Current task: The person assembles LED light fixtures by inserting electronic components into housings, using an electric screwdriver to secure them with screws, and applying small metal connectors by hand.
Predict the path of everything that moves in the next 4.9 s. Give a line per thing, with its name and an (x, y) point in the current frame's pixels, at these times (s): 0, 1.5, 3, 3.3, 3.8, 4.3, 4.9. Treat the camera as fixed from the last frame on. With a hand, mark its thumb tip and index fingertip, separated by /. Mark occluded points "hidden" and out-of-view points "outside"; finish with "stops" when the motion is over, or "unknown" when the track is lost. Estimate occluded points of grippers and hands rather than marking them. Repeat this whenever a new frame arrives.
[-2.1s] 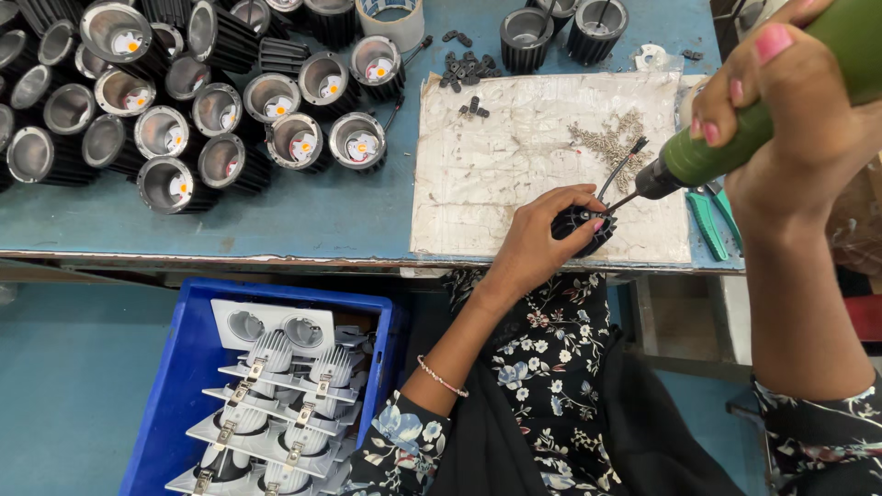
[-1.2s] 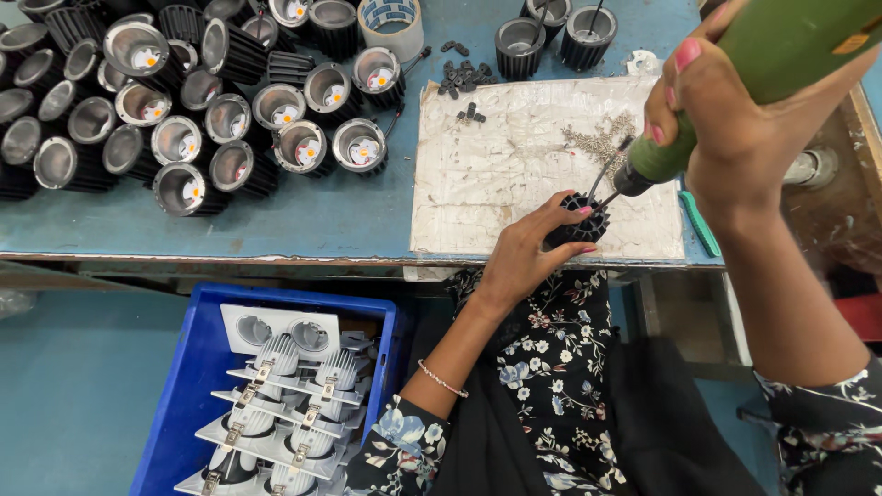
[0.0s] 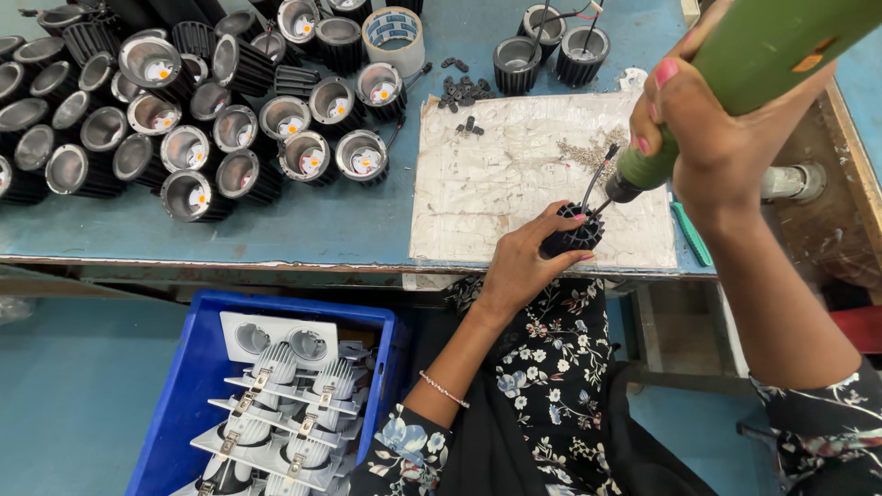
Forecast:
green electric screwdriver: (724, 80) (732, 99) (729, 109) (730, 107) (695, 89) (774, 92) (830, 48)
left hand: (592, 259)/(580, 220) (586, 257)/(574, 219) (595, 264)/(573, 200) (596, 262)/(574, 201) (592, 259)/(569, 201) (591, 265)/(571, 201) (578, 262)/(562, 203)
right hand: (671, 66)/(692, 68) (745, 44)/(733, 83) (728, 68)/(718, 94) (729, 59)/(720, 103) (667, 49)/(691, 43) (838, 27)/(810, 57) (757, 186)/(778, 187)

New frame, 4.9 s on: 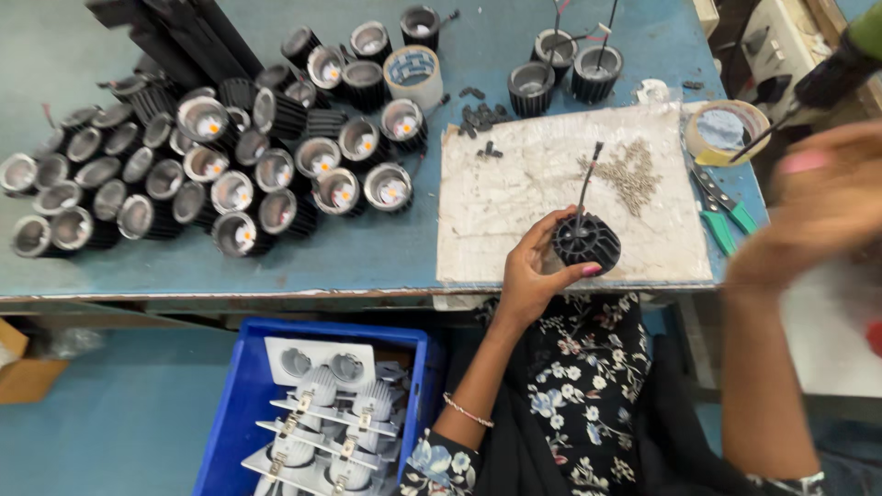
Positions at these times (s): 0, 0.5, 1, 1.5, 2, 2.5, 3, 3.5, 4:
black finned light housing with cable: (586, 244) (380, 121) outside (341, 6) (342, 24) stops
black finned light housing with wire: (531, 88) (531, 88) (531, 88) (531, 88) (531, 88) (538, 79) (592, 208) (597, 227) (604, 247)
left hand: (592, 269)/(573, 212) (348, 129)/(378, 104) (325, 34)/outside (350, 18)/(356, 12) (390, 12)/outside (556, 103)/(519, 66) (599, 240)/(553, 185) (571, 237)/(566, 199) (613, 263)/(588, 210)
right hand: (775, 179)/(800, 177) (634, 197)/(657, 182) (637, 199)/(660, 182) (643, 202)/(666, 177) (637, 198)/(658, 179) (642, 197)/(656, 186) (642, 195)/(651, 188) (599, 266)/(606, 247) (621, 300)/(618, 293)

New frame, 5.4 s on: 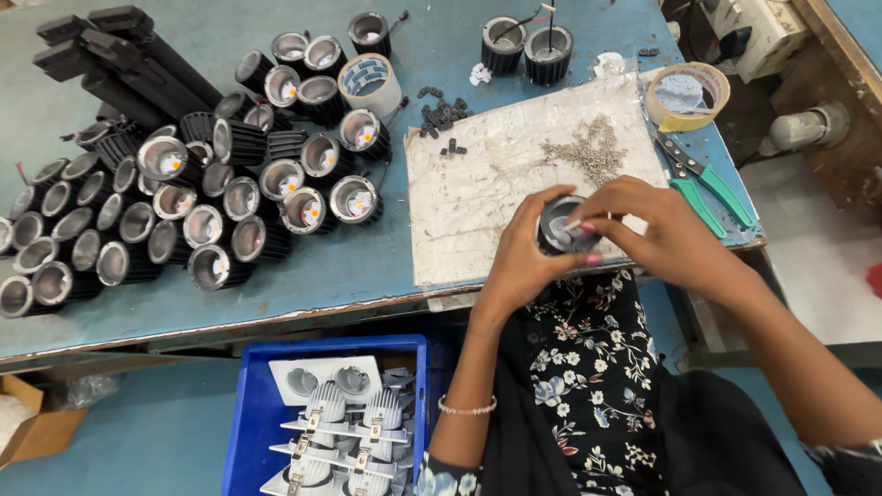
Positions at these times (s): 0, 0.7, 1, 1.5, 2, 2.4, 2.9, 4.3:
thin paste applicator stick: hidden hidden hidden (684, 110) (684, 94) (678, 88) (672, 80) (692, 93)
left hand: (598, 264)/(569, 194) (559, 221)/(565, 218) stops
right hand: (591, 230)/(578, 221) (585, 224)/(578, 212) (580, 218)/(573, 202) (709, 112)/(704, 98) (698, 91)/(703, 83) (679, 83)/(670, 76) (699, 95)/(672, 84) (717, 76)/(710, 69)

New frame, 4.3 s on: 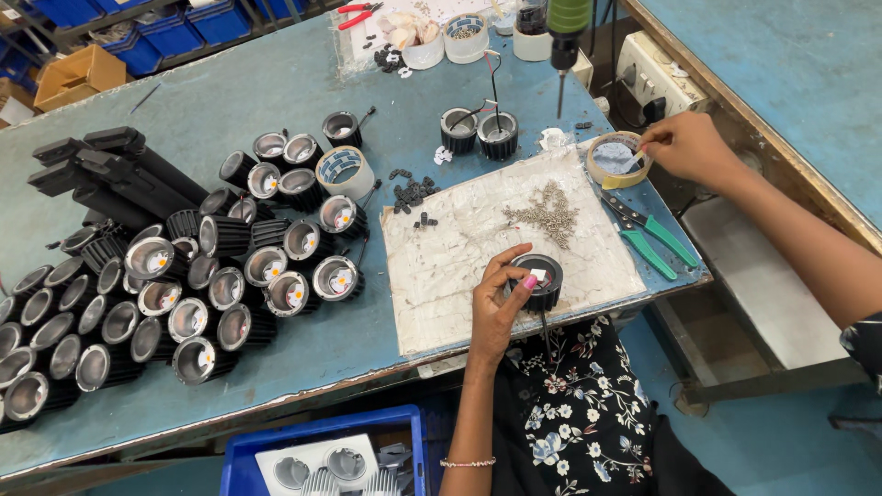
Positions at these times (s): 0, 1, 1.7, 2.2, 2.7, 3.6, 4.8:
thin paste applicator stick: (631, 161) (617, 162) (614, 158) (625, 154) (629, 162) (588, 234) (556, 293)
right hand: (648, 147)/(642, 142) (637, 156)/(629, 161) (617, 151)/(608, 150) (631, 141)/(624, 141) (644, 148)/(639, 149) (621, 233)/(610, 228) (600, 315)/(569, 299)

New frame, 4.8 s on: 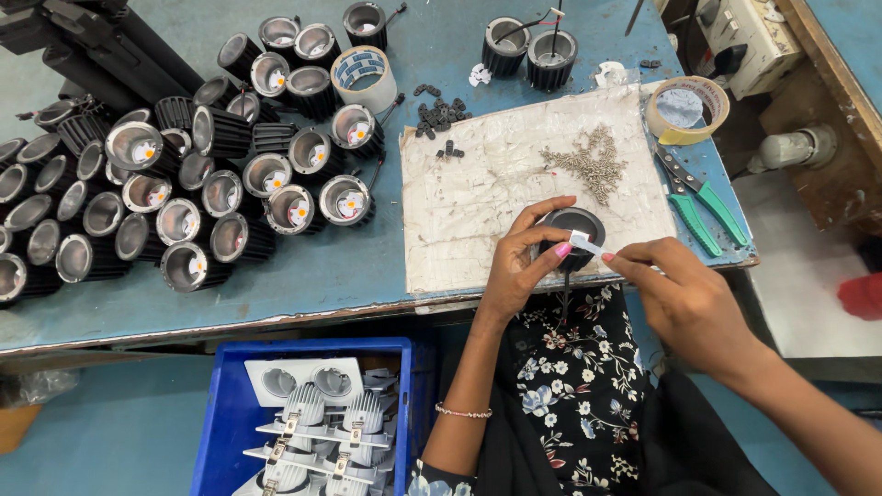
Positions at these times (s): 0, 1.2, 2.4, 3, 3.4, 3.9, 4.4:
black finned light housing with wire: (569, 238) (568, 239) (569, 241) (585, 252) (585, 263) (582, 259) (573, 264)
small square LED chip: (579, 240) (584, 240) (583, 241) (594, 255) (588, 269) (579, 259) (575, 260)
thin paste applicator stick: (595, 249) (605, 237) (710, 114) hidden hidden hidden hidden
left hand: (567, 249)/(577, 241) (571, 251)/(581, 244) (571, 251)/(580, 244) (599, 283)/(594, 260) (596, 297)/(586, 269) (591, 293)/(568, 253) (587, 295)/(568, 263)
right hand: (639, 280)/(610, 258) (634, 251)/(628, 235) (735, 119)/(731, 114) (629, 254)/(614, 244) (608, 279)/(603, 271) (605, 258)/(601, 260) (594, 265)/(599, 256)

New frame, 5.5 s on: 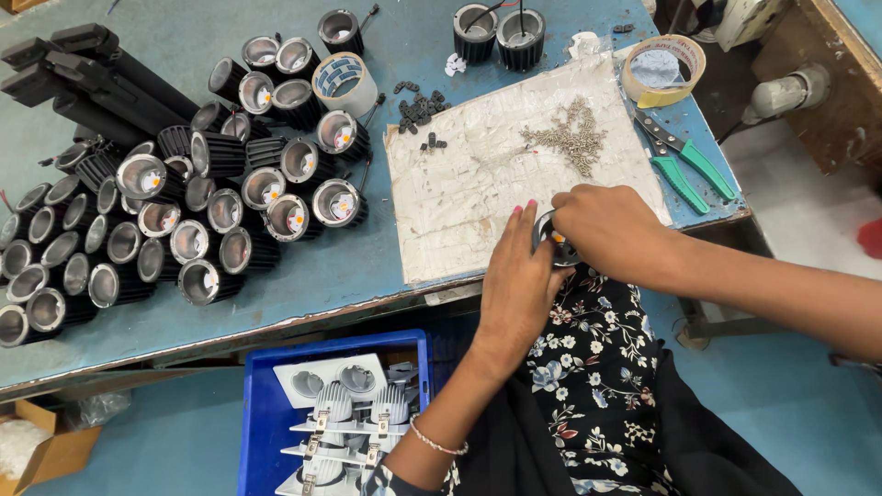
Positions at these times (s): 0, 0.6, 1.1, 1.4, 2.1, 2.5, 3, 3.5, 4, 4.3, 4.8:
right hand: (579, 237)/(576, 233) (604, 255)/(565, 240) (612, 255)/(569, 244) (603, 250)/(573, 241) (592, 257)/(574, 239) (598, 259)/(573, 243) (602, 267)/(568, 241) (597, 259)/(571, 243) (591, 265)/(567, 244) (598, 274)/(563, 249) (596, 270)/(566, 256)

